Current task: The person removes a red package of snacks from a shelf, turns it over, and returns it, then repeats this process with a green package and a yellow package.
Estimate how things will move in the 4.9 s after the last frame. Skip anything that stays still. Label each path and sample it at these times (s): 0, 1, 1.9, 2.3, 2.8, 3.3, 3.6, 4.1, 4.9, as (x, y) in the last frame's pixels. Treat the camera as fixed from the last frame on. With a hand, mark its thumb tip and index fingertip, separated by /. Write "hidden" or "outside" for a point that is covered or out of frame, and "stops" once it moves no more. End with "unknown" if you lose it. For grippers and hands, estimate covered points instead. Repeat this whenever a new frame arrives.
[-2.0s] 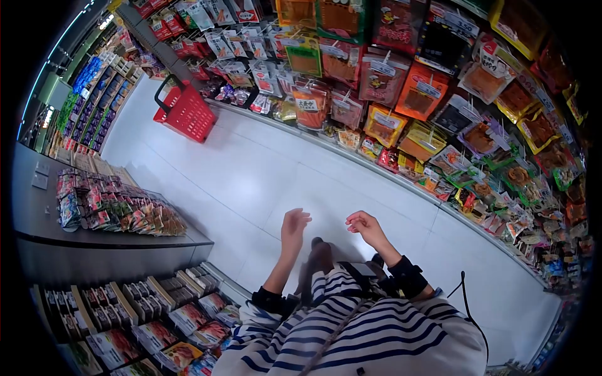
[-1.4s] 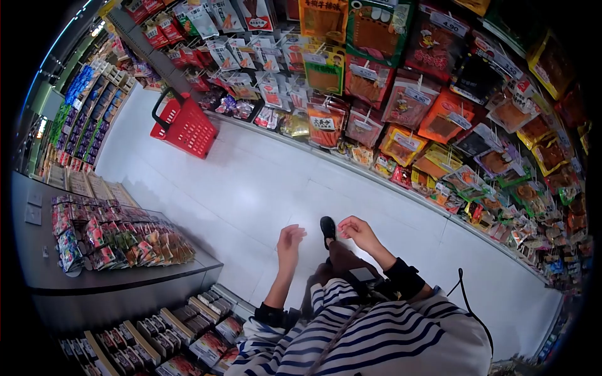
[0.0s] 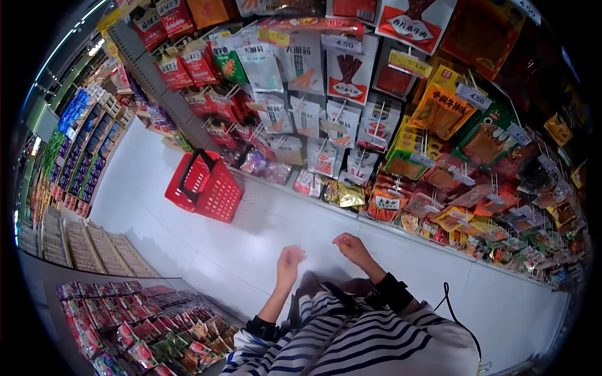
left hand: (298, 253)/(299, 248) (348, 229)/(350, 229) (462, 290)/(464, 289) (497, 295)/(498, 294) (518, 281)/(519, 280) (526, 280)/(526, 279) (524, 285)/(524, 284) (514, 290)/(513, 289) (488, 278)/(488, 276)
right hand: (338, 243)/(335, 243) (383, 247)/(380, 248) (480, 310)/(477, 309) (500, 317)/(497, 316) (522, 300)/(520, 299) (531, 287)/(529, 287) (526, 292)/(524, 292) (511, 290)/(509, 291) (491, 269)/(491, 268)

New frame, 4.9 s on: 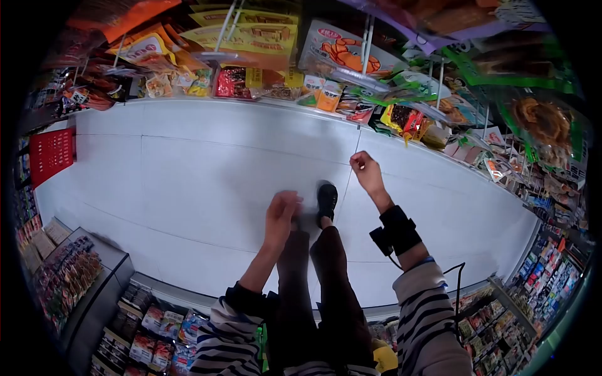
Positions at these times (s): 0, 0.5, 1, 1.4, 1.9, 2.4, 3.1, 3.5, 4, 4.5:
green and white konjac snack packet: hidden hidden hidden hidden (331, 76) (331, 76) (334, 76) (314, 87) (304, 133) (326, 162)
small red and white snack packet: (360, 114) (360, 114) (349, 111) (348, 108) (346, 107) (340, 107) (347, 104) stops
left hand: (292, 200)/(296, 194) (300, 172)/(304, 167) (300, 162)/(304, 158) (304, 159)/(307, 156) (301, 162)/(304, 158) (295, 163)/(299, 160) (290, 163)/(294, 159) (293, 165)/(295, 161) (286, 159)/(286, 154) (322, 170)/(322, 165)
right hand: (353, 161)/(355, 159) (360, 117)/(355, 109) (354, 104)/(355, 102) (354, 101)/(356, 100) (351, 109)/(352, 107) (338, 107)/(338, 103) (340, 76)/(346, 71) (323, 91)/(325, 89) (323, 146)/(320, 144) (345, 182)/(343, 175)

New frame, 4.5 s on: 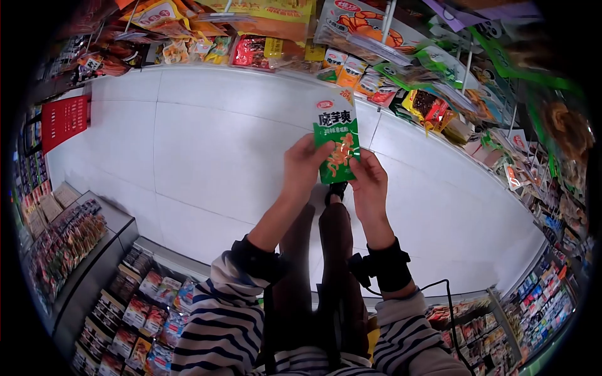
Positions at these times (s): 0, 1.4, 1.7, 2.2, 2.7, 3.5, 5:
green and white konjac snack packet: (336, 135) (362, 141) (348, 148) (347, 157) (343, 157) (335, 138) (329, 65)
left hand: (330, 143)/(330, 138) (346, 152)/(356, 148) (334, 153)/(341, 149) (331, 157)/(337, 155) (327, 156)/(334, 155) (325, 163)/(331, 147) (293, 137)/(296, 130)
right hand: (354, 159)/(352, 151) (355, 188)/(358, 173) (371, 171)/(377, 157) (363, 167)/(360, 158) (359, 166)/(356, 158) (346, 143)/(347, 137) (338, 59)/(343, 55)

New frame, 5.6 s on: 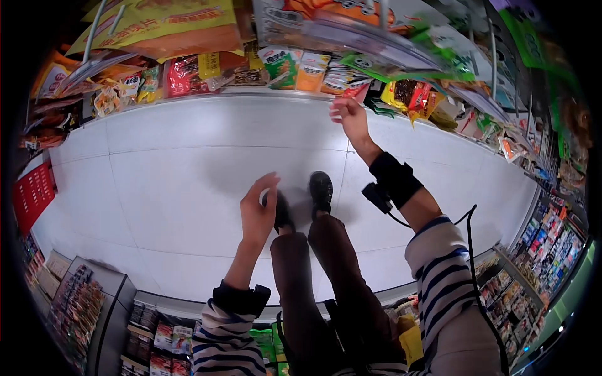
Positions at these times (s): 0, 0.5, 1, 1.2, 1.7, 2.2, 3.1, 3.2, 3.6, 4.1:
yellow and red spicy beef packet: (410, 96) (410, 96) (411, 94) (417, 95) (440, 128) (450, 178) (469, 174) (471, 177) (498, 215) hidden
left hand: (272, 187)/(273, 175) (336, 192)/(340, 181) (359, 191)/(362, 181) (367, 188)/(369, 179) (392, 189)/(395, 181) (423, 173)/(421, 159) (440, 176)/(437, 171) (444, 181)/(440, 173) (472, 225)/(469, 208) (531, 341)/(554, 324)
right hand: (339, 104)/(333, 102) (404, 115)/(399, 116) (404, 105)/(401, 107) (410, 105)/(409, 105) (441, 141)/(437, 136) (449, 197)/(448, 194) (465, 197)/(464, 194) (467, 199)/(465, 196) (491, 227)/(488, 227) (535, 345)/(556, 311)

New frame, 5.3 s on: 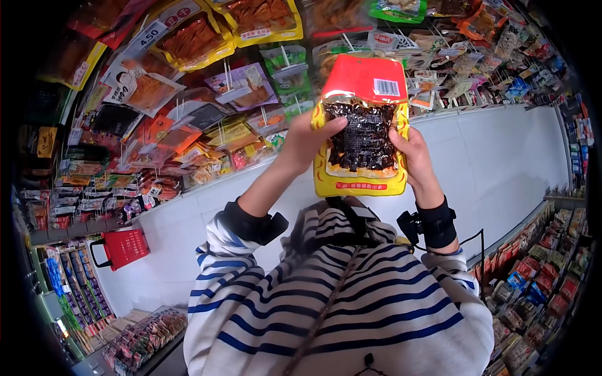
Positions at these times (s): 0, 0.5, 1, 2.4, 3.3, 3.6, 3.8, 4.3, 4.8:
yellow and red spicy beef packet: (361, 126) (360, 131) (360, 130) (381, 98) (356, 116) (359, 114) (358, 112) (349, 109) (328, 108)
left hand: (343, 121)/(343, 116) (340, 127)/(343, 117) (348, 131)/(335, 98) (353, 120)/(312, 72) (325, 116)/(331, 106) (326, 113)/(335, 103) (325, 111)/(335, 101) (317, 110)/(325, 98) (300, 126)/(304, 115)
right hand: (391, 131)/(380, 123) (392, 132)/(382, 127) (395, 137)/(382, 129) (393, 117)/(387, 109) (406, 78)/(397, 77) (409, 72)/(398, 72) (408, 62)/(397, 65) (396, 53)/(386, 57) (366, 48)/(350, 51)

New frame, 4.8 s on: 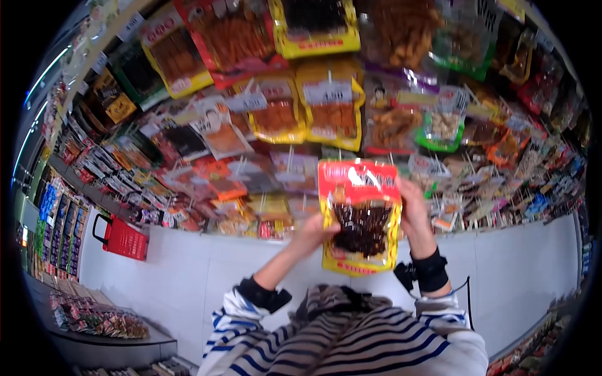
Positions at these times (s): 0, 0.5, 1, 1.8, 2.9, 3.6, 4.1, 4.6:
yellow and red spicy beef packet: (360, 217) (340, 213) (336, 200) (300, 133) outside (341, 5) outside (307, 14)
left hand: (337, 224)/(342, 217) (324, 248)/(324, 232) (304, 227)/(299, 200) (252, 82)/(257, 84) outside outside outside outside
right hand: (399, 179)/(388, 179) (377, 174)/(364, 175) (374, 166)/(361, 172) (316, 81)/(316, 93) outside outside outside (241, 104)/(229, 87)

